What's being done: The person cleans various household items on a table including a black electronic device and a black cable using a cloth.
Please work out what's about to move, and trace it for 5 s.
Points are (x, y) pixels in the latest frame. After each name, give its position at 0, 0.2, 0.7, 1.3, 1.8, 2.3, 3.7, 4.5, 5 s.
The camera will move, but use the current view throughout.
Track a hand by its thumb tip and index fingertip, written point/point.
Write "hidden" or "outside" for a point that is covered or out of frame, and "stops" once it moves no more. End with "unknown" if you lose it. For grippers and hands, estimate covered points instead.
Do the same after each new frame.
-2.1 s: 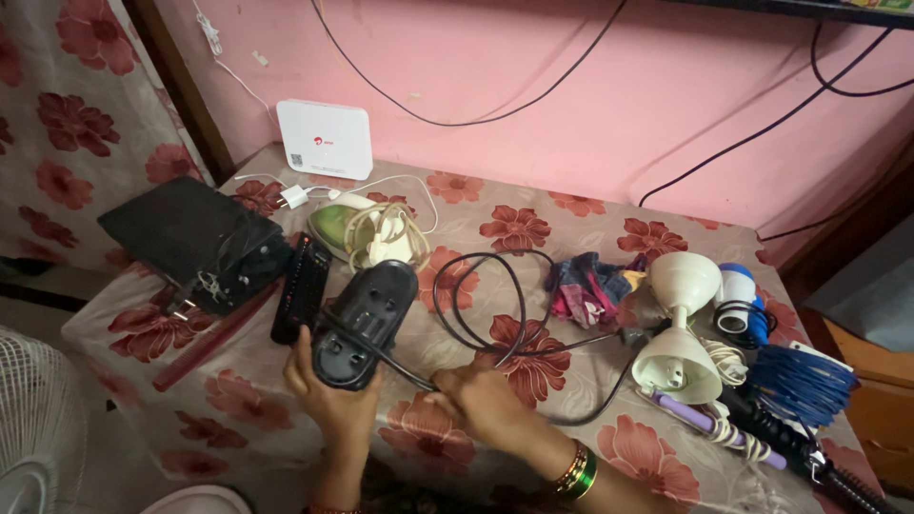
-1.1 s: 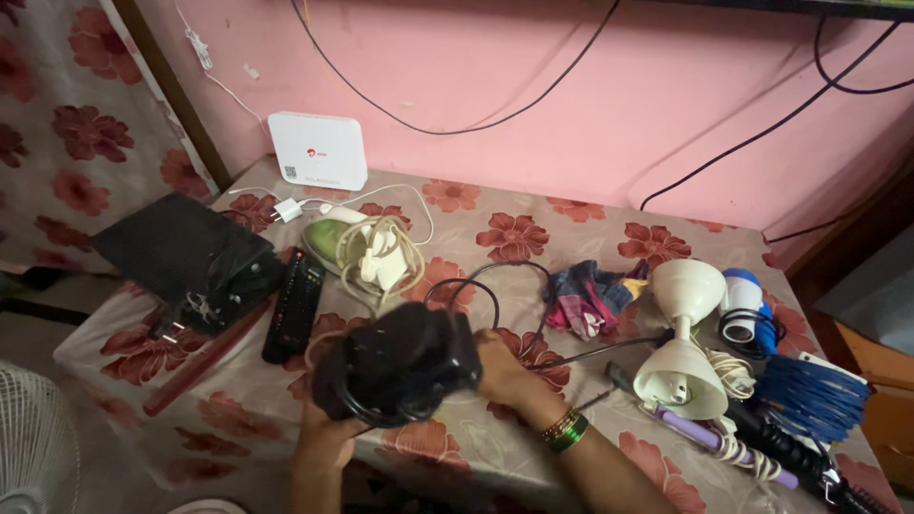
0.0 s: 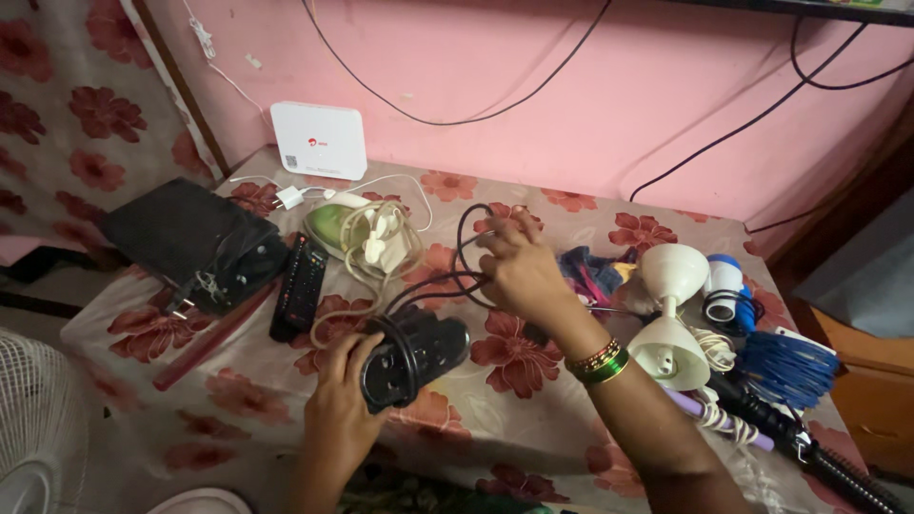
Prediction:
black electronic device: (414, 358) (404, 342) (379, 327) (362, 329) (384, 342) (386, 344) (365, 326) (381, 333) (453, 423)
black power cable: (468, 264) (469, 272) (497, 305) (491, 308) (491, 315) (510, 305) (478, 303) (493, 312) (460, 335)
left hand: (391, 400)/(374, 334) (384, 390)/(373, 332) (378, 368)/(343, 330) (375, 371)/(306, 336) (374, 395)/(329, 335) (377, 396)/(338, 325) (366, 378)/(311, 321) (385, 386)/(320, 328) (418, 463)/(415, 381)
right hand: (489, 287)/(490, 270) (469, 310)/(474, 291) (430, 369)/(438, 353) (431, 386)/(434, 371) (437, 387)/(432, 355) (457, 398)/(439, 349) (453, 334)/(453, 319) (458, 378)/(466, 366) (445, 292)/(447, 284)

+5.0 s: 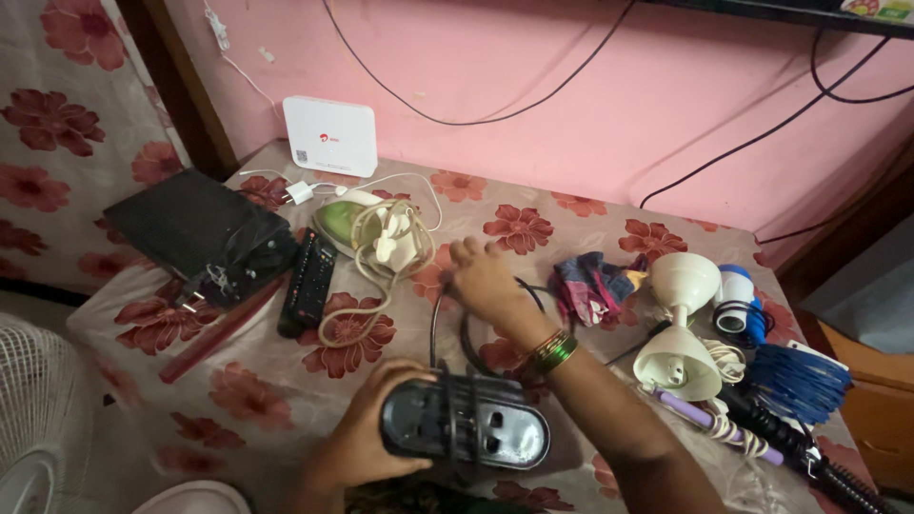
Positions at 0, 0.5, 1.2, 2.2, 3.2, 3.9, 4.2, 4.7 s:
black electronic device: (464, 424) (432, 369) (383, 334) (388, 323) (382, 324) (394, 327) (397, 331) (406, 324)
black power cable: (468, 336) (468, 301) (499, 325) (502, 360) (510, 376) stops
left hand: (427, 463)/(427, 380) (413, 402)/(392, 338) (392, 376)/(349, 332) (390, 366)/(356, 327) (385, 355)/(335, 321) (414, 347)/(399, 278) (396, 352)/(382, 321) (404, 374)/(402, 306)
right hand: (455, 293)/(457, 284) (474, 259)/(502, 256) (441, 376)/(441, 363) (452, 415)/(456, 408) (479, 438)/(468, 427) (480, 440)/(474, 429) (491, 419)/(483, 407) (495, 413)/(501, 407)

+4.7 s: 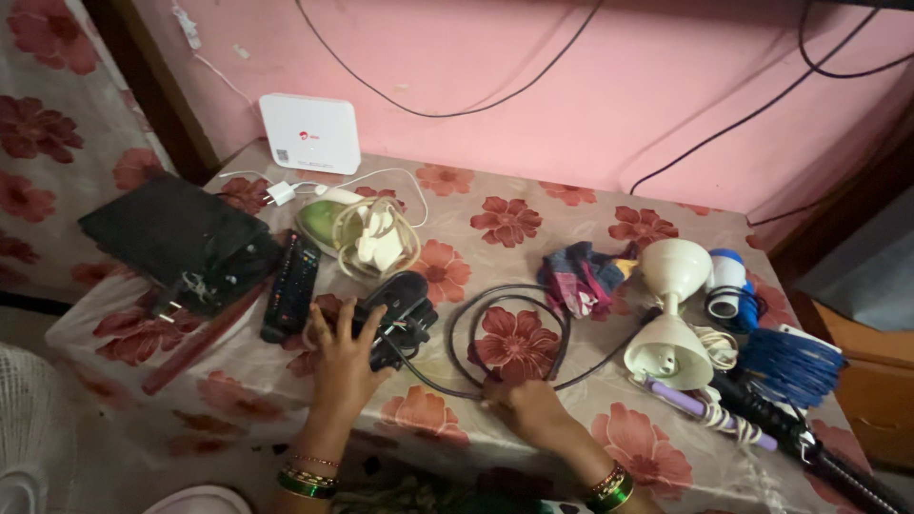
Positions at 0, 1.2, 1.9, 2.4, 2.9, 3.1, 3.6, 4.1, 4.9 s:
black electronic device: (390, 321) (456, 384) (416, 336) (411, 322) (394, 320) (398, 320) (405, 320) (381, 316) (342, 345)
black power cable: (497, 364) (468, 281) (485, 272) (500, 316) (502, 306) (505, 308) (507, 310) (500, 294) (469, 357)
left hand: (390, 372)/(384, 304) (409, 440)/(444, 383) (396, 390)/(402, 311) (407, 380)/(380, 294) (382, 375)/(374, 298) (386, 372)/(370, 297) (384, 377)/(382, 297) (381, 358)/(337, 305) (320, 406)/(313, 343)
right hand: (484, 407)/(490, 400) (481, 331)/(464, 295) (457, 327)/(471, 317) (426, 393)/(423, 348) (470, 349)/(464, 331) (463, 375)/(444, 350) (454, 374)/(441, 357) (476, 343)/(465, 310) (481, 399)/(476, 387)

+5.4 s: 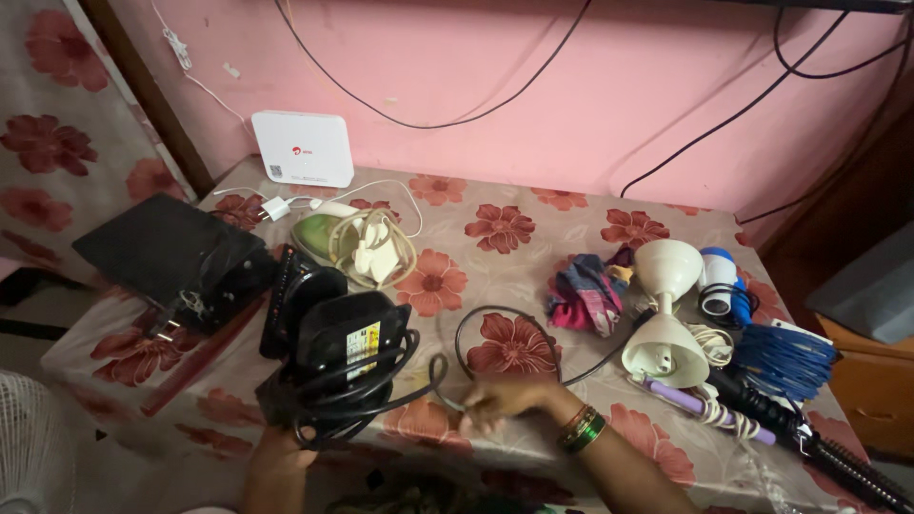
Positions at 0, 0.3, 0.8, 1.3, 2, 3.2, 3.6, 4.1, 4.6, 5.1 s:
black electronic device: (338, 364) (405, 431) (414, 377) (382, 344) (377, 359) (461, 459) (430, 389) (385, 348) (344, 348) (399, 389)
black power cable: (460, 364) (479, 295) (538, 254) (543, 315) (543, 349) (430, 355) (411, 313) (405, 370) (389, 372) (401, 416)
left hand: (300, 434)/(304, 368) (333, 488)/(367, 383) (398, 432)/(381, 342) (392, 402)/(356, 327) (372, 408)/(336, 351) (418, 510)/(437, 405) (413, 451)/(403, 363) (390, 398)/(337, 341) (354, 399)/(307, 355) (347, 451)/(362, 374)
right hand: (472, 417)/(470, 425) (453, 328)/(459, 320) (448, 278)/(468, 279) (411, 359)/(421, 351) (457, 383)/(452, 363) (442, 330)/(443, 325) (457, 320)/(470, 311) (455, 410)/(454, 398) (450, 393)/(461, 381) (456, 402)/(447, 391)

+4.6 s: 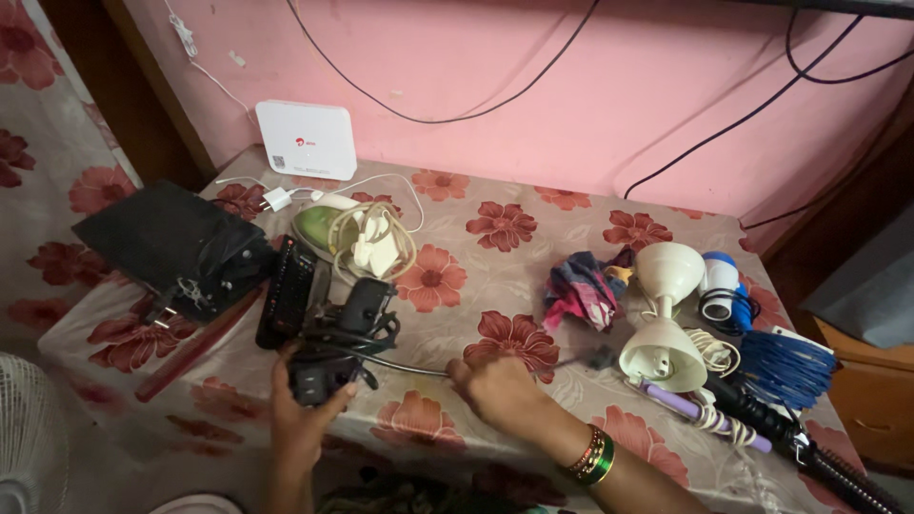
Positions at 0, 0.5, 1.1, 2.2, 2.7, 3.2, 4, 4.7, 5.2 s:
black electronic device: (344, 338) (398, 381) (459, 434) (395, 342) (422, 332) (408, 334) (395, 329) (424, 328) (439, 367)
black power cable: (388, 364) (399, 408) (441, 388) (390, 329) (418, 314) (414, 331) (399, 326) (423, 338) (428, 338)
blue and pink cloth: (584, 290) (584, 290) (584, 290) (584, 290) (584, 290) (589, 290) (452, 277) (439, 290) (487, 272)
left hand: (353, 390)/(307, 344) (345, 441)/(361, 365) (427, 485)/(426, 388) (400, 384)/(349, 315) (429, 371)/(418, 288) (424, 356)/(394, 284) (402, 357)/(373, 302) (433, 367)/(403, 309) (413, 401)/(416, 348)
right hand: (449, 387)/(461, 375) (455, 396)/(445, 385) (486, 318)/(479, 305) (431, 358)/(412, 323) (436, 349)/(421, 309) (572, 312)/(574, 289) (489, 301)/(476, 273) (456, 331)/(453, 299) (527, 303)/(518, 271)

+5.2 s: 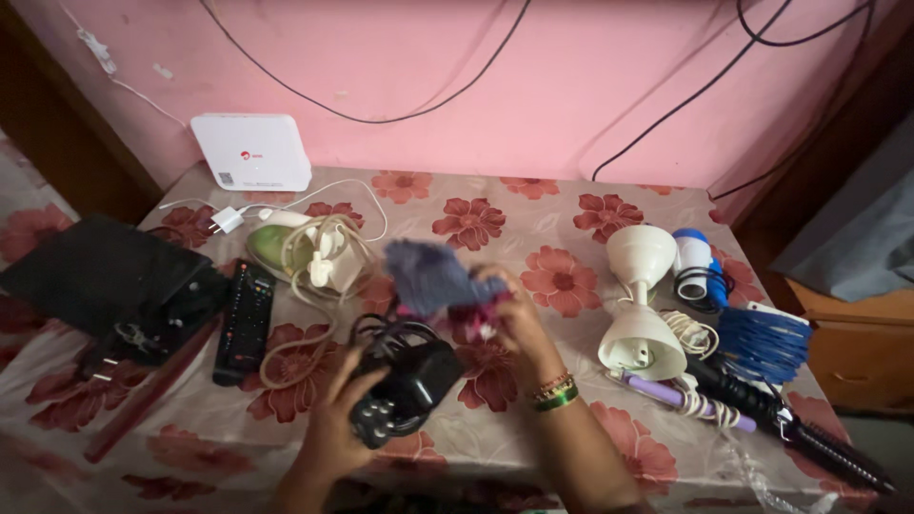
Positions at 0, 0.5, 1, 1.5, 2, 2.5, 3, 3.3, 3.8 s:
black electronic device: (407, 385) (421, 403) (396, 372) (388, 375) (339, 334) (329, 319) (357, 325) (343, 321) (386, 328)
black power cable: (393, 357) (405, 360) (383, 346) (373, 362) (346, 329) (329, 309) (371, 321) (377, 327) (386, 337)
blue and pink cloth: (443, 286) (470, 308) (473, 272) (403, 317) (425, 313) (409, 279) (431, 288) (397, 296) (405, 264)
left hand: (384, 424)/(381, 370) (400, 449)/(426, 405) (386, 404)/(376, 360) (381, 416)/(362, 369) (311, 369)/(325, 337) (320, 352)/(336, 334) (350, 356)/(350, 330) (359, 357)/(362, 333) (385, 366)/(370, 331)
right hand: (491, 311)/(478, 278) (498, 289)/(492, 280) (512, 272)/(498, 264) (432, 315)/(419, 313) (438, 308)/(427, 309) (412, 342)/(401, 309) (445, 325)/(430, 310) (387, 360)/(366, 329) (398, 332)/(393, 291)

